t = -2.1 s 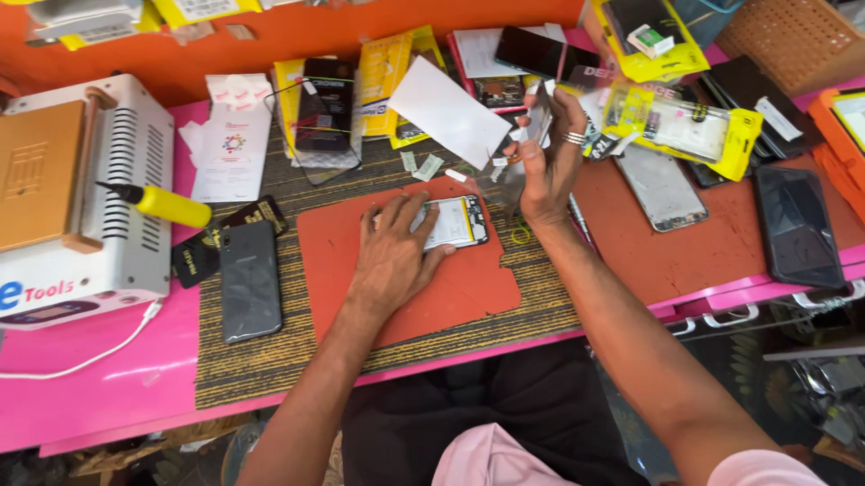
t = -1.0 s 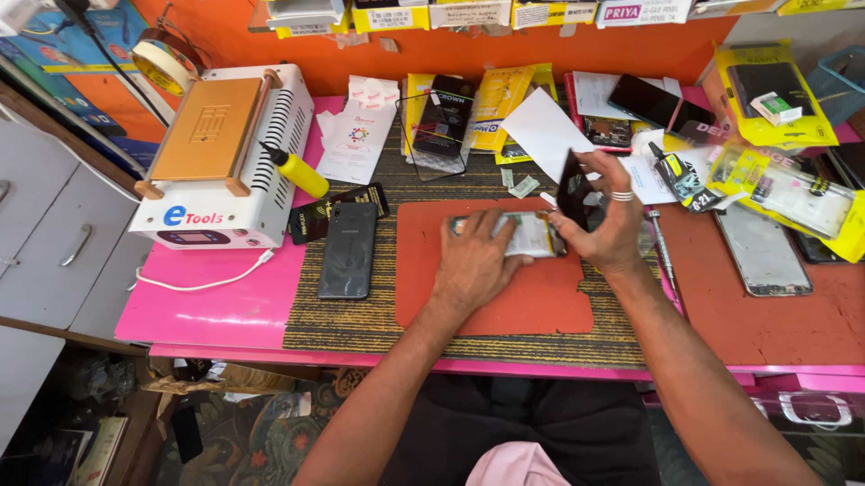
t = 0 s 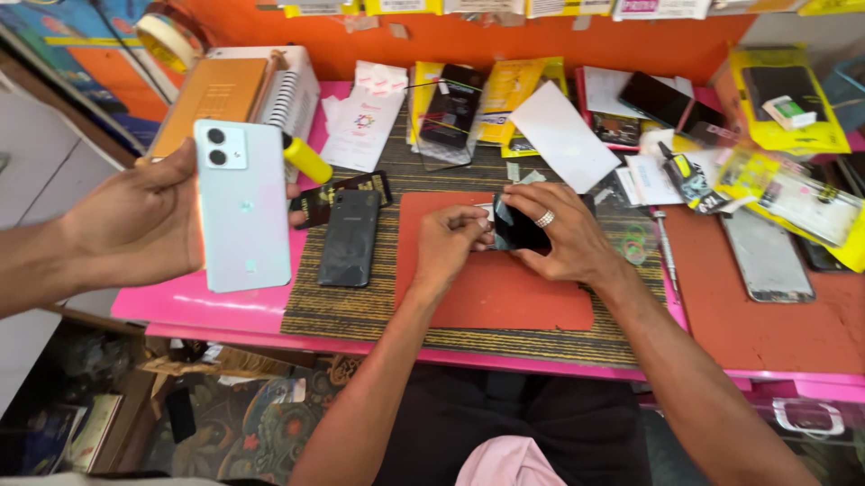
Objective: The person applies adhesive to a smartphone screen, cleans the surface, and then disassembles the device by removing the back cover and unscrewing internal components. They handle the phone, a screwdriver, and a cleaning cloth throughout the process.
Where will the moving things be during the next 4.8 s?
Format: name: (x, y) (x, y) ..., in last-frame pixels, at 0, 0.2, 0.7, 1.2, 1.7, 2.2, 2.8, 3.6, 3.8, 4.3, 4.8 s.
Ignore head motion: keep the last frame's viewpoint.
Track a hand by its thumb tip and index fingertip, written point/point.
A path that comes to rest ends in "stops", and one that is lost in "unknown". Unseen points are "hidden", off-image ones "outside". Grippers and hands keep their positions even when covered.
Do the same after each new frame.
black phone display panel: (523, 225) (540, 221) (536, 222) (539, 219) (543, 218) (529, 207) (565, 223) (561, 223) (566, 224) (539, 215) (540, 218)
left hand: (483, 220)/(486, 214) (487, 223)/(489, 220) (490, 227)/(491, 224) (488, 228)/(490, 221) (477, 227)/(480, 224) (498, 239)/(490, 217) (537, 227)/(514, 182) (533, 198)/(529, 187) (533, 207)/(530, 200) (476, 237)/(475, 231) (461, 240)/(462, 232)
right hand: (519, 253)/(506, 198) (525, 249)/(499, 205) (534, 248)/(504, 198) (533, 247)/(504, 198) (538, 242)/(497, 210) (536, 231)/(504, 183) (552, 179)/(528, 189) (553, 174)/(528, 182) (548, 184)/(530, 169) (512, 248)/(484, 226) (513, 248)/(478, 236)

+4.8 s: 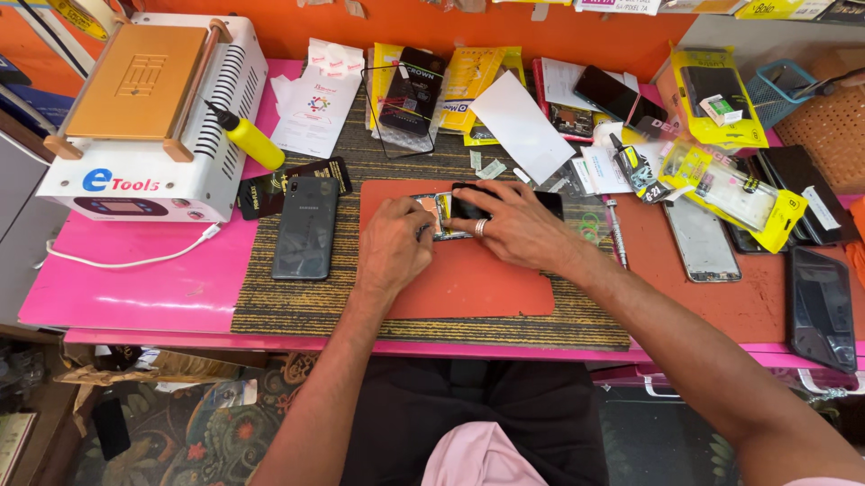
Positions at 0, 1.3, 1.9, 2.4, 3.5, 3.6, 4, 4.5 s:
left hand: (429, 229)/(430, 221) (428, 228)/(428, 224) (427, 226)/(428, 222) (440, 232)/(442, 222) (444, 244)/(443, 228) stops

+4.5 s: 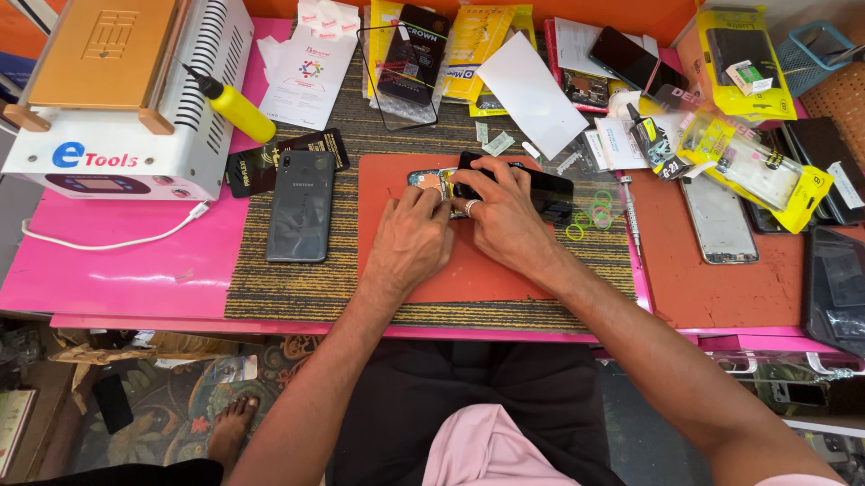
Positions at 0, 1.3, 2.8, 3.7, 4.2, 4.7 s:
right hand: (479, 218)/(454, 207) (478, 210)/(462, 182) (474, 215)/(450, 204) (470, 217)/(450, 204) (471, 212)/(458, 186) (474, 221)/(461, 180)

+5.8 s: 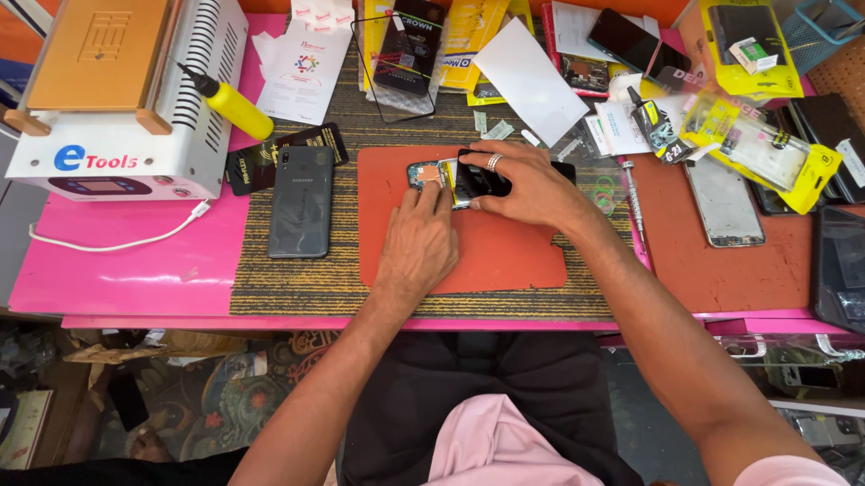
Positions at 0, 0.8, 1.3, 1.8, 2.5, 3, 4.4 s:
left hand: (444, 228)/(442, 192) (440, 164)/(436, 152) (434, 168)/(435, 163) (436, 162)/(440, 152) (437, 165)/(438, 153) (434, 167)/(441, 154) (438, 167)/(447, 153)
right hand: (475, 210)/(464, 161) (470, 243)/(469, 222) (474, 242)/(474, 220) (476, 242)/(474, 222) (481, 240)/(468, 210) (471, 248)/(471, 210) (471, 245)/(473, 222)

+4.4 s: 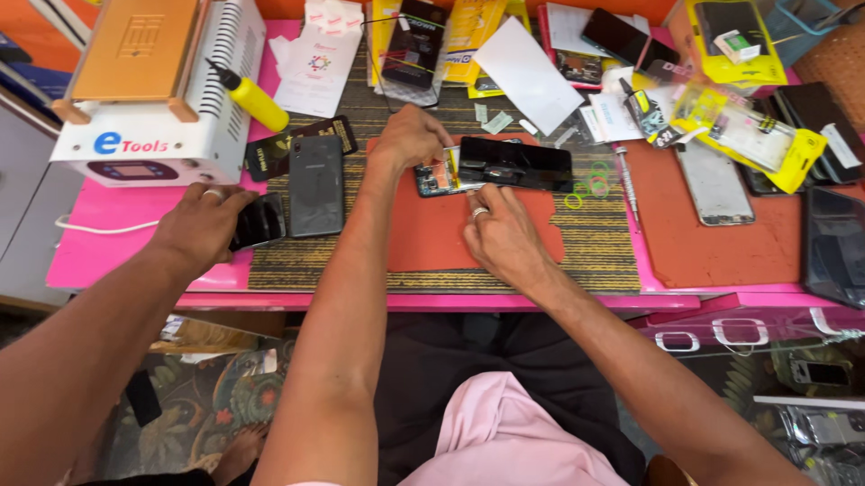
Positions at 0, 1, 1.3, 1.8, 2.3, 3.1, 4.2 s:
right hand: (470, 222)/(472, 202) (472, 222)/(475, 199) (472, 222)/(476, 200) (474, 223)/(476, 198) (474, 223)/(476, 200) (472, 223)/(476, 203) (462, 239)/(465, 226)

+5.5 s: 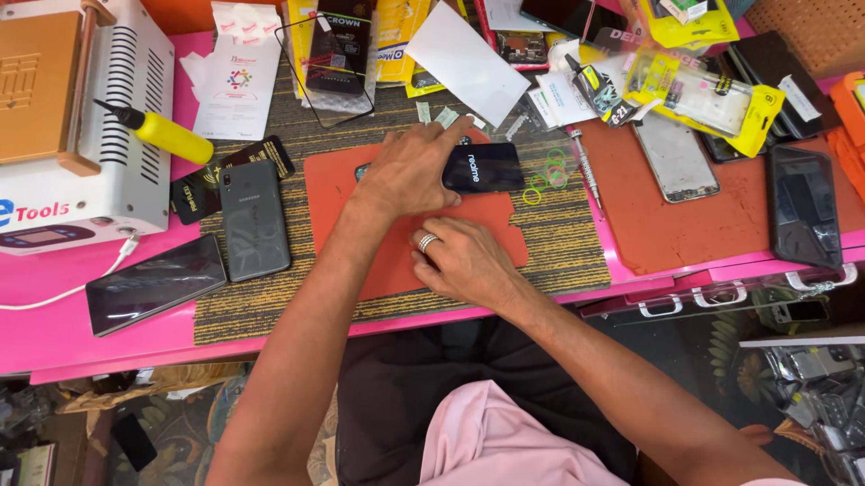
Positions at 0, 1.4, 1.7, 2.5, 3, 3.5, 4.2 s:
opened phone body with exposed battery: (412, 173) (260, 100) (240, 57) (228, 68) (235, 73) stops
black phone display panel: (466, 169) (259, 103) (238, 63) (227, 73) (234, 80) stops
clear black-edged glass screen protector: (326, 70) (326, 70) (326, 70) (326, 70) (309, 70) (246, 78) (236, 77)
smartphone with light blue back: (155, 285) (155, 285) (155, 285) (155, 285) (155, 285) (155, 285) (170, 267)
left hand: (452, 204)/(464, 114) (282, 127)/(195, 35) (266, 66)/(167, 4) (264, 26)/(176, 7) (348, 92)/(272, 18) (275, 76)/(218, 26) (190, 302)/(149, 250)

